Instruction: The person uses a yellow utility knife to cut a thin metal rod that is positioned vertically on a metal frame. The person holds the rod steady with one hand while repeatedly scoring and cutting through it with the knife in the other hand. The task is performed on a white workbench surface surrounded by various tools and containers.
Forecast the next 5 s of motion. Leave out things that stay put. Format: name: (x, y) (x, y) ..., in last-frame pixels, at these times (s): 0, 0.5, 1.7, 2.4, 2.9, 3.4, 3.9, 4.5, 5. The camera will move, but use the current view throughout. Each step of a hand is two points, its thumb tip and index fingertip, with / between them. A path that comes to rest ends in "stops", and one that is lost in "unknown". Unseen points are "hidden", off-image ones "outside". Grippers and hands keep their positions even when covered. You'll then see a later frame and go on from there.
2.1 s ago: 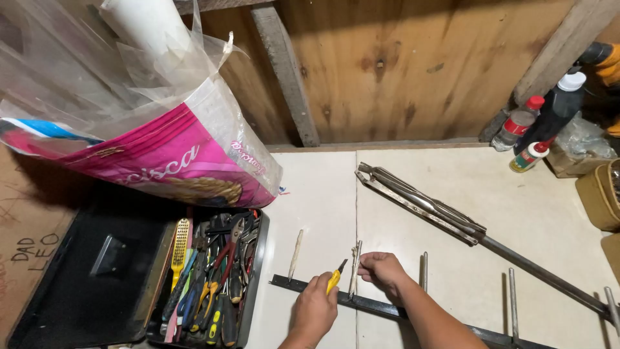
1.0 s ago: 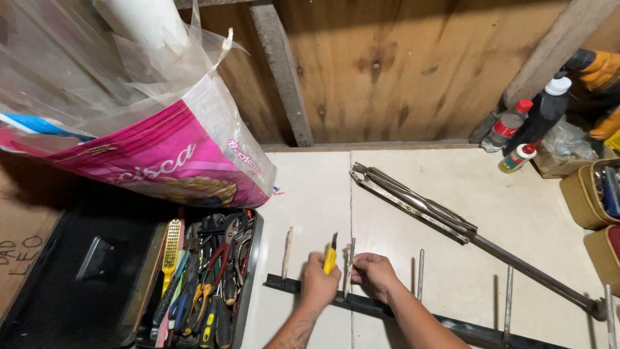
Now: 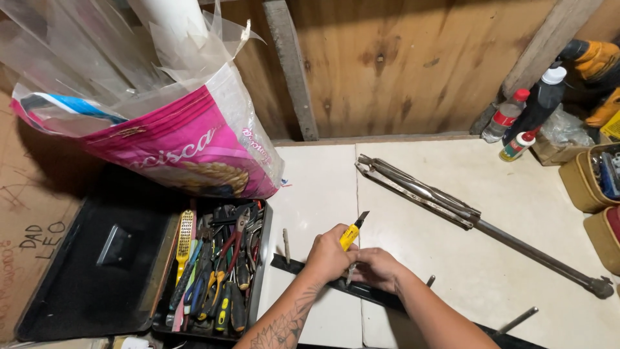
yellow utility knife: (351, 234) (352, 234) (350, 235) (352, 232) (353, 227) (356, 214) (357, 216) (356, 219) (345, 210)
black metal bar frame with upright rods: (428, 314) (431, 320) (429, 322) (435, 320) (437, 317) (445, 313) (456, 324) stops
left hand: (358, 252)/(355, 236) (352, 252)/(353, 235) (349, 250)/(350, 234) (352, 246)/(351, 232) (353, 241)/(352, 228) (360, 227)/(353, 215) (360, 227)/(355, 214) (362, 229)/(356, 218) (355, 222)/(346, 211)
right hand: (351, 257)/(348, 260) (350, 255)/(352, 260) (345, 257)/(352, 266) (352, 259)/(356, 271) (359, 262)/(362, 267) (371, 259)/(372, 257) (390, 304)/(387, 300) (575, 325)/(613, 325) (609, 327)/(616, 318)

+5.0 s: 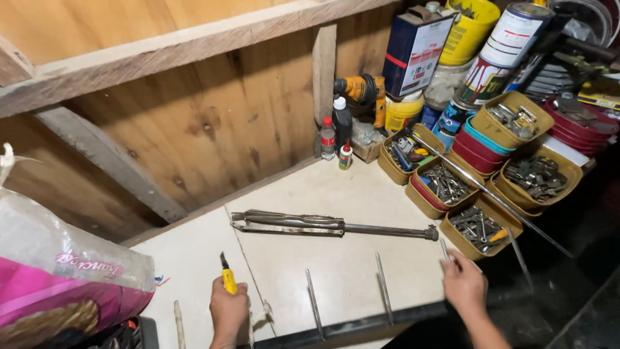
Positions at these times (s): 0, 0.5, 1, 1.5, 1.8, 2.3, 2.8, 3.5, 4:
yellow utility knife: (229, 279) (233, 271) (225, 283) (245, 321) (244, 327) (247, 328) (252, 325) (252, 324) (252, 319)
black metal bar frame with upright rods: (363, 324) (362, 273) (362, 270) (356, 274) stops
left hand: (242, 286)/(231, 279) (248, 272)/(236, 271) (236, 280)/(233, 281) (252, 330)/(239, 310) (250, 339)/(238, 318) (256, 340)/(242, 323) (255, 331)/(248, 314) (253, 330)/(249, 313) (252, 324)/(249, 309)
right hand: (447, 262)/(447, 253) (420, 203)/(412, 195) (403, 206)/(405, 195) (277, 294)/(270, 283) (265, 295)/(265, 293) (272, 300)/(275, 299) (276, 297)/(272, 290) (275, 307)/(276, 297) (273, 325)/(279, 313)

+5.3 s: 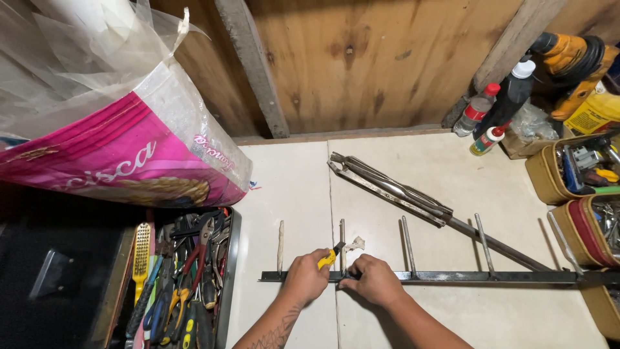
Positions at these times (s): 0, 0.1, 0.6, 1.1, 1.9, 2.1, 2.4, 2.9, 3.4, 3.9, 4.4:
yellow utility knife: (327, 259) (327, 259) (329, 257) (328, 257) (328, 264) (328, 264) (331, 266) (314, 259) (320, 265) stops
left hand: (325, 266)/(328, 251) (326, 265)/(328, 250) (324, 272)/(331, 255) (325, 266)/(326, 249) (328, 272)/(328, 257) (328, 273)/(328, 258) (331, 276)/(329, 257) (317, 267)/(306, 251) (322, 276)/(314, 259) stops
right hand: (341, 285)/(357, 275) (340, 285)/(357, 275) (338, 288)/(358, 272) (336, 285)/(350, 245) (335, 284)/(353, 249) (335, 285)/(353, 247) (336, 284)/(353, 246) (358, 245)/(351, 249) (341, 247)/(343, 251) (347, 245)/(345, 248) (351, 239)/(349, 240)

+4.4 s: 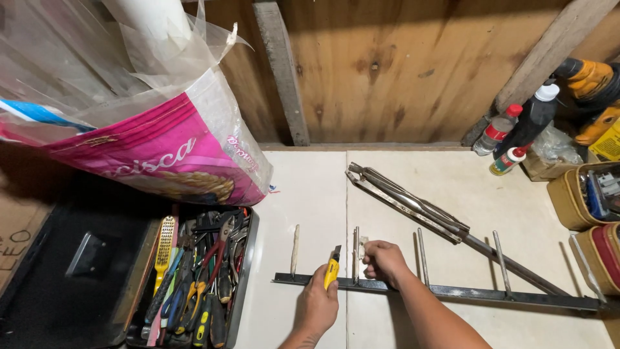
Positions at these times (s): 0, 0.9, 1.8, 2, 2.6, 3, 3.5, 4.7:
yellow utility knife: (331, 271) (331, 271) (331, 270) (329, 260) (344, 241) (346, 238) (348, 242) (339, 272)
left hand: (335, 282)/(326, 265) (335, 282)/(326, 266) (333, 280)/(326, 265) (331, 271)/(324, 259) (354, 250)/(339, 237) (353, 250)/(343, 238) (356, 255)/(347, 246) (345, 282)/(336, 272)
right hand: (366, 249)/(363, 250) (363, 254)/(358, 256) (365, 243)/(363, 249) (361, 247)/(361, 256) (369, 260)/(365, 257) (372, 275)/(371, 277) (374, 274)/(372, 276) (360, 263)/(357, 263)

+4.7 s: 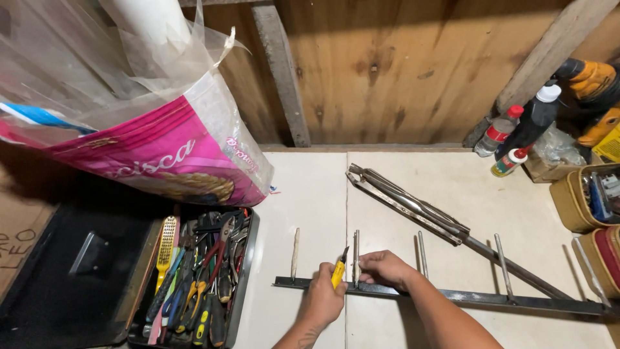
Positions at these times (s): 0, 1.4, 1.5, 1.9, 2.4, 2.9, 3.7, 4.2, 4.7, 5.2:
yellow utility knife: (338, 272) (349, 282) (350, 282) (350, 285) (350, 287) (348, 291) (351, 294) (350, 296) (352, 290) (354, 283)
left hand: (344, 282)/(335, 273) (346, 308)/(351, 273) (348, 308)/(351, 274) (350, 312)/(352, 276) (349, 313)/(351, 278) (347, 316)/(350, 282) (346, 323)/(348, 290) (348, 313)/(345, 285) (349, 311)/(349, 281) (345, 310)/(350, 278)

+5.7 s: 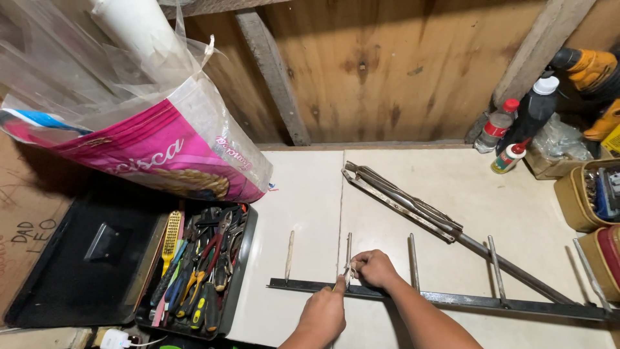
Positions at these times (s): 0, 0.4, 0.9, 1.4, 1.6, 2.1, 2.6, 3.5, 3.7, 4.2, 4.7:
yellow utility knife: (345, 279) (338, 286) (335, 295) (334, 285) (334, 284) (328, 285) (330, 284) (335, 283) (334, 288) (335, 292) (339, 293)
left hand: (333, 311)/(341, 277) (332, 314)/(340, 279) (331, 309)/(333, 282) (332, 300)/(331, 275) (334, 300)/(330, 272) (331, 297)/(322, 273) (332, 297)/(323, 276) (328, 306)/(339, 275) (330, 313)/(340, 278) (331, 316)/(340, 283) (332, 321)/(338, 289)
right hand: (353, 263)/(351, 268) (353, 264)/(350, 268) (354, 262)/(352, 266) (363, 271)/(354, 275) (359, 265)/(353, 263) (352, 266)/(349, 265) stops

